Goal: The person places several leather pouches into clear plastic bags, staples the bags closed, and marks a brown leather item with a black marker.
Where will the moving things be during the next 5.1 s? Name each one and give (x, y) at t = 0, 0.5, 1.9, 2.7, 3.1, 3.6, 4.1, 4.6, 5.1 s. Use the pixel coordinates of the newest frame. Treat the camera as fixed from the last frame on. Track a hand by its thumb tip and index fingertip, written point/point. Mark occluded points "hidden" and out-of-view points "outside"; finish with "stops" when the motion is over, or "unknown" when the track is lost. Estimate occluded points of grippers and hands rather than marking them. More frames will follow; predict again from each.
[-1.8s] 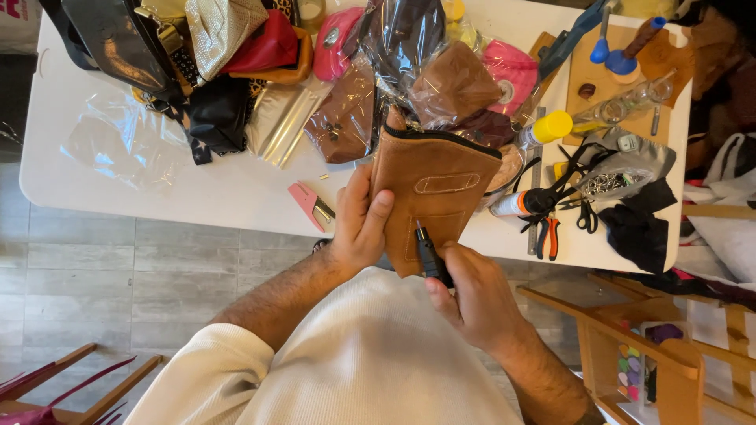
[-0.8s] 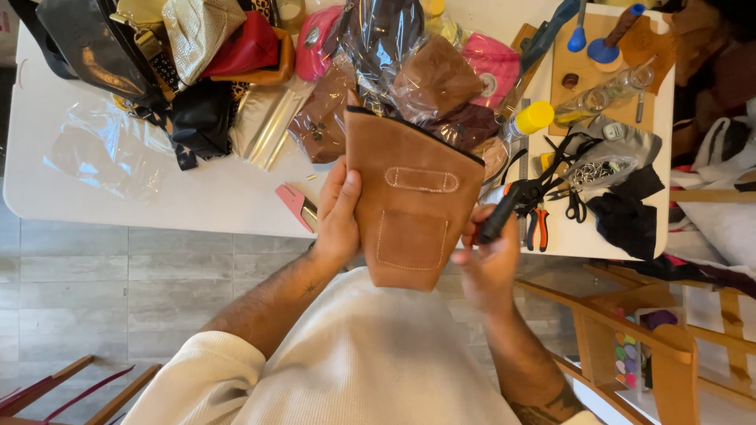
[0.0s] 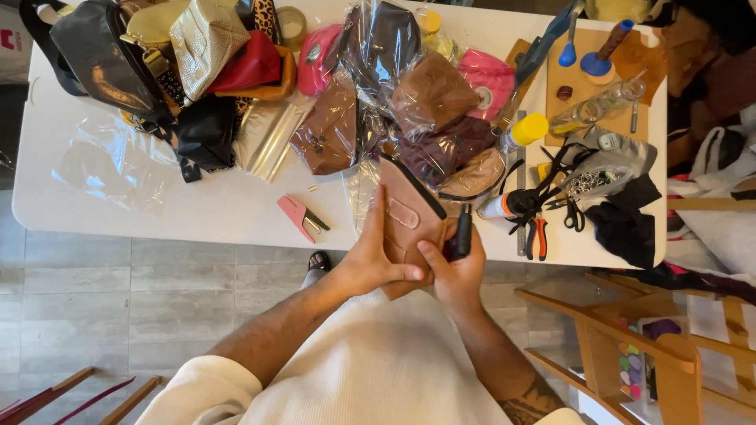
brown leather pouch: (408, 224) (379, 236) (292, 229) (229, 217) (210, 223) (163, 216) (139, 211) (146, 208) (98, 206)
black marker: (463, 233) (515, 241) hidden hidden hidden hidden hidden hidden hidden
clear plastic bag: (115, 165) (115, 165) (115, 165) (115, 165) (93, 169) (112, 178) (103, 170) (84, 166) (104, 155)
left hand: (429, 275)/(380, 182) (377, 232)/(386, 208) (278, 240)/(276, 223) (167, 187)/(160, 184) (127, 183)/(130, 184) (153, 198)/(154, 195) (135, 196)/(137, 193) (114, 182)/(115, 179) (95, 161)/(94, 153)
right hand: (421, 240)/(446, 236) (524, 249)/(498, 248) (302, 198)/(302, 193) (240, 196)/(252, 193) (227, 205)/(234, 193) (185, 198)/(184, 185) (155, 191)/(163, 178) (159, 196)/(171, 185) (108, 185)/(116, 181)

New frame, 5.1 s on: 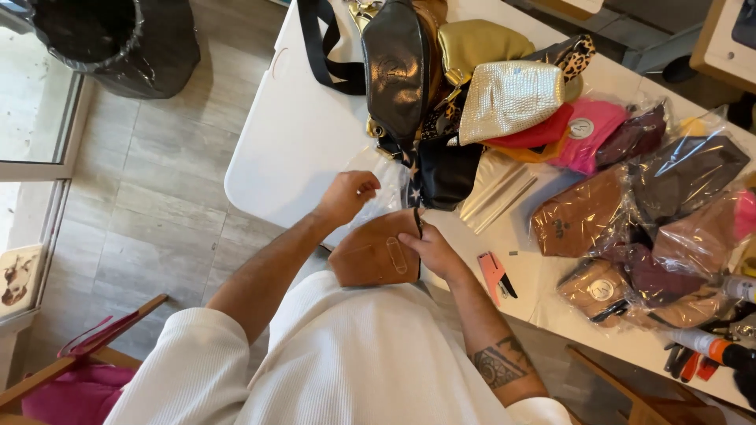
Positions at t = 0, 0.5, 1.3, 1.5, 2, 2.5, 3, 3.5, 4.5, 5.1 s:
brown leather pouch: (378, 250) (398, 256) (436, 246) (450, 239) (443, 242) (439, 199) (406, 217) (412, 255) (453, 266) (456, 245)
clear plastic bag: (378, 187) (385, 196) (404, 176) (393, 177) (388, 176) (407, 143) (354, 150) (366, 172) (437, 162) (445, 251)
left hand: (373, 194)/(377, 187) (376, 188)/(369, 181) (396, 224)/(409, 207) (386, 233)/(406, 202) (402, 222)/(429, 206) (399, 189)/(378, 183) (383, 204)/(376, 194) (404, 241)/(403, 218) (440, 268)/(446, 230) (403, 230)/(397, 252)
right hand: (399, 235)/(393, 225) (423, 245)/(417, 233) (469, 241)/(468, 227) (481, 244)/(482, 235) (468, 243)/(474, 234) (463, 220)/(464, 212) (470, 268)/(435, 234) (450, 217)/(458, 184) (456, 239)/(474, 227) (458, 275)/(456, 274)

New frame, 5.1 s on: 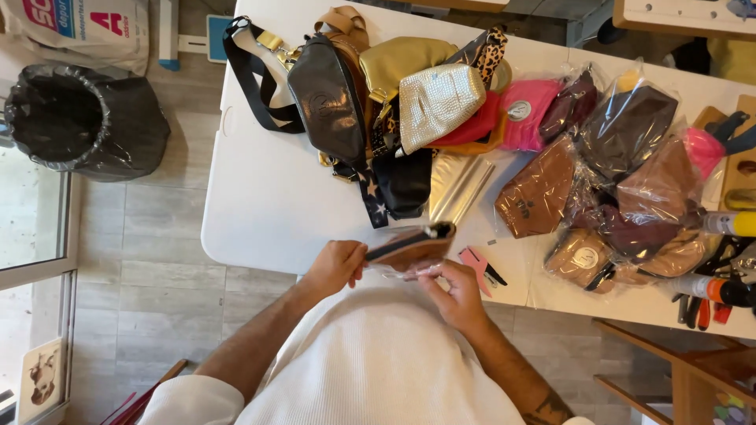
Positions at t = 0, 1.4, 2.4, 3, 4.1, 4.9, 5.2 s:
brown leather pouch: (411, 249) (371, 247) (401, 273) (392, 255) (372, 259) (414, 242) (408, 246)
clear plastic bag: (404, 257) (366, 246) (400, 279) (386, 250) (370, 255) (410, 239) (407, 247)
pink stapler: (480, 269) (480, 269) (480, 269) (480, 269) (480, 269) (478, 268) (455, 259)
left hand: (363, 246)/(362, 269) (333, 245)/(334, 239) (391, 272)/(384, 271) (370, 246)/(371, 241) (364, 295)/(367, 267) (384, 237)/(375, 247) (390, 232)/(384, 243)
right hand: (412, 278)/(411, 277) (426, 277)/(423, 280) (407, 287)/(428, 261) (391, 262)/(390, 261) (370, 275)/(369, 277) (473, 281)/(482, 274) (465, 283)/(473, 240)

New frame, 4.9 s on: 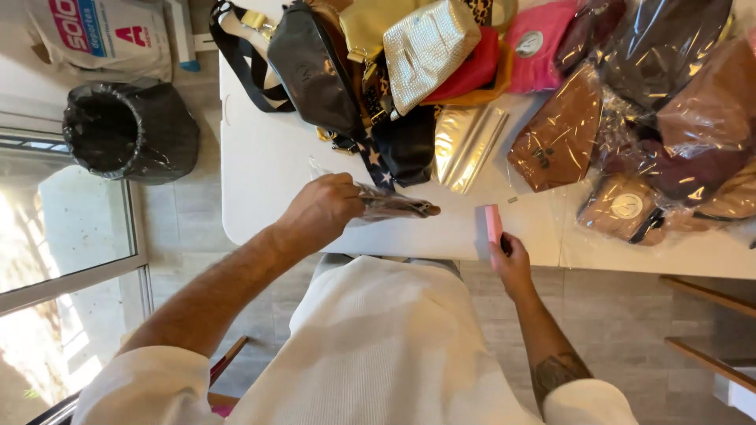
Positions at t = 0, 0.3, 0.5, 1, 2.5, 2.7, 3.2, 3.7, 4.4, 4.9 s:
brown leather pouch: (393, 205) (385, 210) (378, 208) (372, 204) (310, 154) (322, 170) (329, 191) (329, 191) (323, 198) (460, 191)
clear plastic bag: (384, 202) (379, 211) (370, 211) (361, 205) (305, 155) (323, 169) (325, 192) (325, 192) (323, 197) (466, 191)
pink stapler: (495, 228) (444, 219) (412, 223) (395, 227) (488, 232) (494, 239) (408, 234) (432, 228) (446, 220) (446, 220)
left hand: (363, 203)/(356, 215) (370, 198)/(364, 210) (371, 197)/(363, 213) (371, 205)/(361, 220) (330, 187)/(331, 193) (354, 216)/(351, 209) (379, 209)/(423, 212) (378, 242)/(372, 225) (304, 197)/(298, 177) (383, 203)/(388, 167)
right hand: (487, 242)/(500, 234) (457, 244)/(459, 196) (438, 236)/(426, 200) (414, 242)/(408, 204) (469, 248)/(499, 229) (504, 246)/(475, 235) (425, 230)/(395, 248) (432, 247)/(448, 226) (402, 237)/(407, 224) (491, 199)/(495, 198)

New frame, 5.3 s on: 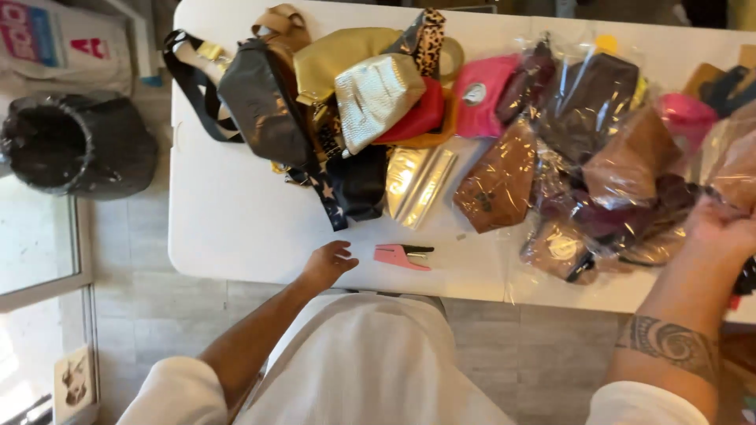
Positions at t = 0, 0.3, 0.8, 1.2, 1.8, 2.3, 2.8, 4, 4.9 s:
brown leather pouch: (732, 159) (685, 166) (700, 170) stops
clear plastic bag: (730, 157) (685, 166) (701, 168) stops
black leather pouch: (358, 184) (362, 179) (339, 209) (278, 204) stops
clear plastic bag: hidden hidden (419, 186) (417, 185) (397, 203) (389, 206) (354, 214) (293, 233) (311, 232)
left hand: (356, 258)/(347, 241) (369, 216)/(369, 193) (319, 235)/(319, 223) (267, 242)/(269, 234) (308, 268)/(311, 254) (375, 228)/(373, 215) (375, 243)/(379, 239) (242, 232)/(245, 217) (334, 245)/(332, 238)
right hand: outside (710, 209)/(679, 194) (410, 264)/(414, 258) (415, 208)/(429, 207) (404, 240)/(405, 234) (406, 244)/(407, 240) (382, 226)/(381, 220) (342, 221)/(299, 216) (337, 233)/(350, 232)

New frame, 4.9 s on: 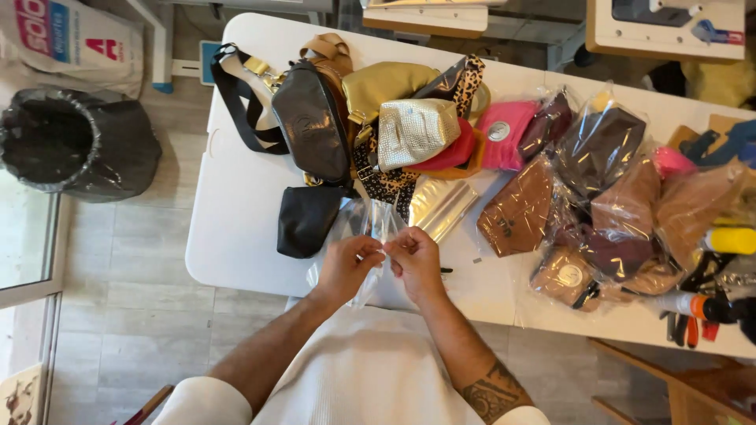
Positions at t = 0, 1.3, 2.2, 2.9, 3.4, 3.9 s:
clear plastic bag: (360, 242) (422, 254) (416, 245) (353, 188) (350, 194) (350, 194)
red leather pouch: (455, 148) (455, 148) (455, 148) (456, 148) (523, 126) (511, 199)
left hand: (383, 256)/(381, 248) (409, 289)/(424, 280) (379, 240)/(348, 212) (308, 199)/(306, 191) (381, 237)/(423, 244) unknown
right hand: (384, 244)/(397, 244) (425, 258)/(420, 253) (468, 217)/(429, 186) (459, 148)/(478, 130) (558, 131)/(573, 123) (524, 238)/(530, 244)

